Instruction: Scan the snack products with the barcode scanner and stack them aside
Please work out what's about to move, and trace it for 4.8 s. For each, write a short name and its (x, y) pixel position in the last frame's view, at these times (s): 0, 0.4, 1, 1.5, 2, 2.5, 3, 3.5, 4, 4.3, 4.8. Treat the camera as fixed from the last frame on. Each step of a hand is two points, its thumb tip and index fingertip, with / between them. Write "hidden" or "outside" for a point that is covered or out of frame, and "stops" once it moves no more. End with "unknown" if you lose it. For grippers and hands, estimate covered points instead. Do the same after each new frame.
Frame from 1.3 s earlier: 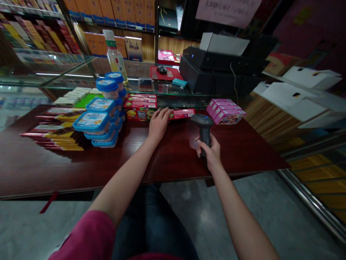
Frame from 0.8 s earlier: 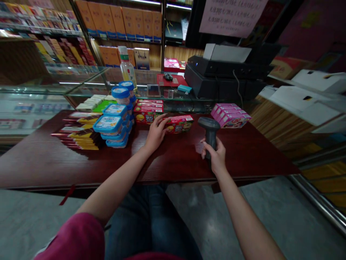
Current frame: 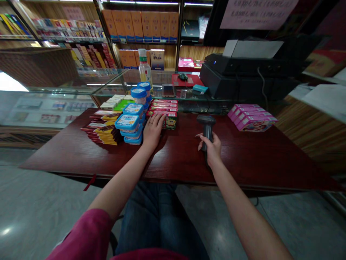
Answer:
dark gray barcode scanner: (208, 128) (235, 127) (298, 139) (291, 138) (228, 131) (230, 132) (206, 131) (237, 129) (289, 136) stops
pink snack box: (258, 124) (258, 124) (261, 122) (239, 127) (200, 119) (202, 120) (167, 129) (161, 125) stops
pink snack box: (254, 114) (254, 114) (254, 114) (254, 114) (254, 114) (254, 114) (254, 114) (254, 114) (254, 114) (258, 119) (235, 122)
left hand: (160, 124)/(166, 115) (184, 134)/(194, 123) (246, 127)/(258, 117) (222, 127)/(231, 121) (188, 122)/(195, 115) (190, 126)/(197, 119) (162, 134)/(170, 122) (165, 132)/(172, 120) (233, 132)/(242, 116) (249, 122)/(257, 108) (223, 125)/(230, 117)
right hand: (200, 135)/(204, 134) (222, 136)/(230, 129) (274, 144)/(292, 138) (277, 148)/(278, 143) (220, 142)/(222, 140) (223, 143)/(225, 141) (200, 141)/(202, 139) (227, 137)/(231, 136) (271, 139)/(280, 139) (272, 138)/(280, 138) (272, 143)/(280, 143)

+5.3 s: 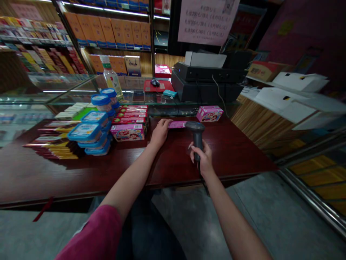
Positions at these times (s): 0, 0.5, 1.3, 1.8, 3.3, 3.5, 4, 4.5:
dark gray barcode scanner: (197, 135) (203, 135) (176, 134) (212, 128) (204, 136) (205, 136) (207, 136) (163, 135)
pink snack box: (177, 125) (178, 128) (133, 139) (123, 138) (125, 135) stops
pink snack box: (211, 115) (211, 115) (211, 115) (211, 115) (180, 123) (181, 124) (177, 138) (133, 148)
left hand: (166, 128)/(172, 121) (166, 134)/(172, 126) (132, 146)/(138, 136) (141, 146)/(146, 134) (169, 128)/(176, 121) (170, 129)/(176, 122) (166, 141)/(172, 134) (120, 156)/(125, 144)
right hand: (191, 146)/(195, 144) (195, 144)/(199, 143) (171, 142)/(174, 141) (205, 134)/(208, 131) (203, 146)/(204, 146) (201, 146)/(203, 146) (202, 144)/(205, 146) (162, 142)/(165, 145)

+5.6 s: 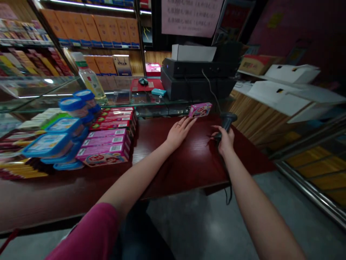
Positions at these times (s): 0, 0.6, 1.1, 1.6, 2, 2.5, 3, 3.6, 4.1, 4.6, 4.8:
dark gray barcode scanner: (227, 124) (226, 122) (215, 125) (186, 140) (191, 139) (193, 142) (156, 144) (174, 144) (199, 142) (192, 143) (198, 141)
pink snack box: (200, 110) (204, 110) (170, 128) (157, 130) (161, 130) (144, 172) (92, 173) (120, 185) (165, 133) (164, 129) (164, 126)
left hand: (185, 129)/(194, 119) (198, 116)/(197, 108) (157, 134)/(162, 125) (146, 136)/(150, 126) (151, 136)/(154, 127) (132, 170)/(140, 157) (86, 176)/(83, 160) (112, 187)/(115, 173) (154, 135)/(159, 131) (153, 132)/(159, 126) (155, 133)/(158, 124)
right hand: (218, 126)/(222, 126) (219, 125)/(221, 126) (212, 132)/(213, 134) (182, 154)/(186, 150) (186, 152)/(190, 149) (189, 147)/(190, 146) (150, 153)/(156, 150) (172, 156)/(175, 154) (196, 154)/(198, 152) (188, 156)/(193, 152) (192, 153)/(196, 152)

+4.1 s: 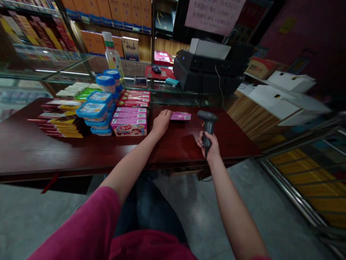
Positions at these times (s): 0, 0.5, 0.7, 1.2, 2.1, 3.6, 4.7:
dark gray barcode scanner: (208, 124) (202, 124) (207, 123) (230, 120) (228, 119) (204, 124) (236, 126)
pink snack box: (129, 127) (129, 127) (129, 127) (129, 127) (129, 127) (180, 113) (207, 111)
pink snack box: (179, 116) (178, 113) (179, 111) (204, 114) (206, 100) stops
left hand: (168, 117)/(172, 115) (167, 115)/(172, 111) (169, 116)/(173, 108) (193, 115)/(198, 110) (192, 119)/(199, 107) (168, 116)/(173, 112) (199, 112)/(202, 107)
right hand: (205, 133)/(205, 133) (198, 134)/(201, 133) (202, 132)/(204, 133) (225, 123)/(227, 126) (223, 125)/(224, 126) (200, 133)/(202, 133) (229, 128)/(230, 130)

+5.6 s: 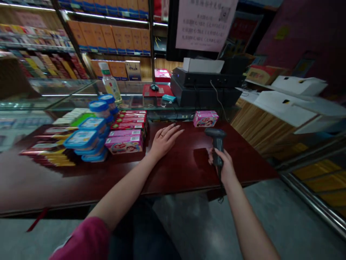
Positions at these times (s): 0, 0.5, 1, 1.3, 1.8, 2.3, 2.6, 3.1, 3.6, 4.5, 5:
dark gray barcode scanner: (217, 142) (172, 144) (192, 146) (191, 146) (200, 143) (234, 143) (233, 142) (217, 142) (162, 139) (182, 146) (221, 144)
pink snack box: (125, 133) (125, 133) (125, 133) (125, 133) (125, 133) (125, 133) (125, 133) (125, 133) (127, 139) (162, 135) (179, 138)
pink snack box: (124, 144) (125, 145) (162, 145) (167, 133) (171, 136) (208, 129) (210, 123) stops
left hand: (174, 137)/(182, 130) (124, 152)/(123, 139) (150, 151)/(159, 143) (160, 138)/(167, 130) (163, 141)/(168, 133) (198, 133)/(205, 124) (198, 127)/(208, 118) (181, 139)/(188, 125) (122, 145)/(121, 130) (151, 140)/(158, 132) (170, 141)/(175, 136)
right hand: (213, 149)/(213, 149) (170, 155)/(172, 152) (188, 157)/(189, 152) (188, 157)/(190, 154) (196, 153)/(197, 151) (230, 147)/(230, 148) (228, 146)/(228, 148) (212, 148)/(212, 147) (159, 150)/(160, 145) (179, 159)/(181, 154) (213, 151)/(217, 150)

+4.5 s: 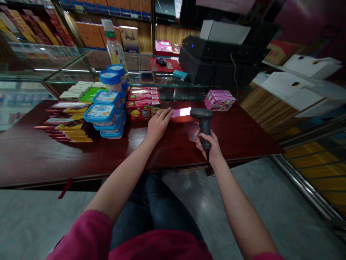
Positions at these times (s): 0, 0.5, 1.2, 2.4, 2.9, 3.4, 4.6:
dark gray barcode scanner: (204, 123) (241, 121) (264, 125) (193, 123) (192, 122) (197, 122) (266, 129)
red snack box: (143, 109) (143, 109) (143, 109) (162, 111) (164, 111) (169, 110) (239, 110)
pink snack box: (178, 113) (196, 116) (226, 106) stops
left hand: (168, 118)/(174, 110) (188, 119)/(192, 114) (216, 110)/(224, 102) (153, 116)/(159, 108) (154, 116)/(160, 109) (158, 119)/(162, 113) (219, 118)/(225, 103)
right hand: (201, 135)/(201, 131) (233, 128)/(234, 128) (254, 129)/(254, 130) (190, 134)/(190, 130) (189, 135)/(190, 130) (195, 134)/(194, 130) (257, 130)/(257, 132)

